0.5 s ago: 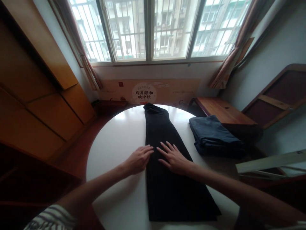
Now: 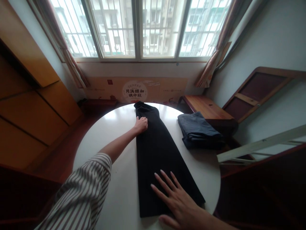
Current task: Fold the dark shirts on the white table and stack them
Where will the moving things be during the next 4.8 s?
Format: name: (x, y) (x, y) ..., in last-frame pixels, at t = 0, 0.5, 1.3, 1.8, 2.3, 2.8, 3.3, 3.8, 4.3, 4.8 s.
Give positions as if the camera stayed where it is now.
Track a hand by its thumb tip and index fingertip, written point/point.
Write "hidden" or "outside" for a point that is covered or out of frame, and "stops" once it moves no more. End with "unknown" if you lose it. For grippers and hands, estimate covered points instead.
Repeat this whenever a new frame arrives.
black garment: (158, 153) (158, 153) (158, 153) (158, 153) (158, 153) (159, 152) (159, 153) hidden (141, 153) (142, 153)
left hand: (148, 123)/(147, 120) (156, 121)/(155, 116) (143, 119)/(143, 116) (140, 119)/(139, 114) (138, 134)/(134, 131) (143, 133)/(141, 129) (140, 131)/(139, 128) (113, 114)/(107, 115) (128, 128)/(123, 126) (125, 149)/(125, 144)
right hand: (162, 218)/(153, 185) (166, 215)/(156, 198) (143, 140)/(141, 134) (147, 196)/(141, 168) (171, 143)/(172, 139) (161, 130)/(164, 131) (164, 127)/(164, 127) (199, 117)/(194, 104) (155, 133)/(156, 128) (158, 139)/(157, 134)

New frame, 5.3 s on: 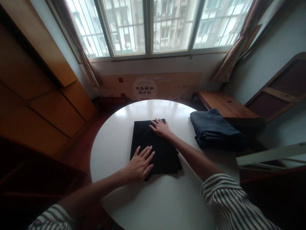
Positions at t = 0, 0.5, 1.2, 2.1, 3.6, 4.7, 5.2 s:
black garment: (154, 147) (154, 147) (154, 147) (152, 152) (152, 156) (152, 144) (152, 138)
left hand: (153, 167)/(156, 154) (140, 126)/(142, 122) (166, 125)/(166, 120) (140, 136)/(134, 129) (135, 145)/(134, 133) (136, 147)/(131, 139) (137, 130)/(131, 124)
right hand: (150, 129)/(150, 124) (142, 148)/(141, 138) (141, 191)/(134, 166) (164, 134)/(169, 136) (172, 141)/(168, 138) (166, 144)/(169, 134) (164, 132)/(166, 123)

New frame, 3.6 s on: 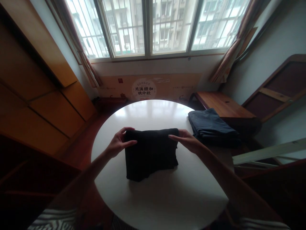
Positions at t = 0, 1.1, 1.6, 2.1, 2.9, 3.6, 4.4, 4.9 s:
black garment: (151, 151) (151, 141) (151, 136) (150, 139) (150, 139) (154, 148) (158, 163) (158, 163)
left hand: (135, 142)/(133, 131) (136, 145)/(131, 137) (136, 129)/(130, 123) (144, 129)/(146, 123) (139, 150)/(145, 141) unknown
right hand: (170, 138)/(166, 136) (164, 142)/(168, 133) (162, 130)/(165, 122) (152, 131)/(153, 122) (152, 145)/(153, 130) (158, 137)/(155, 134) (168, 173)/(168, 152) (151, 147)/(146, 140)

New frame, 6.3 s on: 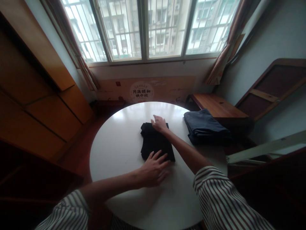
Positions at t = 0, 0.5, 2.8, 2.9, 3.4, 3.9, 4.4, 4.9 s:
black garment: (156, 142) (157, 141) (204, 122) stops
left hand: (167, 172)/(171, 160) (142, 129)/(138, 126) (211, 136)/(210, 129) (211, 140)/(212, 131) (196, 168)/(197, 167) (146, 137)/(149, 138) (150, 150)/(148, 133) unknown
right hand: (151, 121)/(153, 117) (158, 127)/(161, 126) unknown

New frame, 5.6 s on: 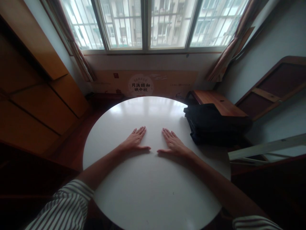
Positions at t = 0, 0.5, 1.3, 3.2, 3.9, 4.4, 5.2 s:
black garment: (206, 118) (206, 118) (206, 118) (133, 94) (129, 137) stops
gray-blue garment: hidden hidden hidden (212, 124) (212, 124) (209, 125) (154, 151)
left hand: (150, 149)/(147, 130) (149, 148)/(147, 130) (142, 141)/(139, 144) (107, 25)/(111, 48) (149, 140)/(148, 142) (156, 138)/(155, 140) (155, 143)/(155, 145)

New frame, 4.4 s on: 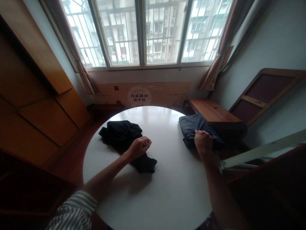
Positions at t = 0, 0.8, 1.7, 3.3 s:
gray-blue garment: (198, 130) (148, 154) (124, 139) hidden
navy blue garment: (203, 144) (203, 144) (180, 127) (115, 142)
dark folded garment: hidden (205, 142) (205, 142) (168, 136)
left hand: (151, 143)/(150, 145) (149, 148)/(151, 150) (135, 131)/(138, 134) (137, 126)/(141, 129)
right hand: (196, 130)/(196, 135) (171, 136)/(169, 144) (179, 131)/(178, 136) (172, 134)/(170, 138)

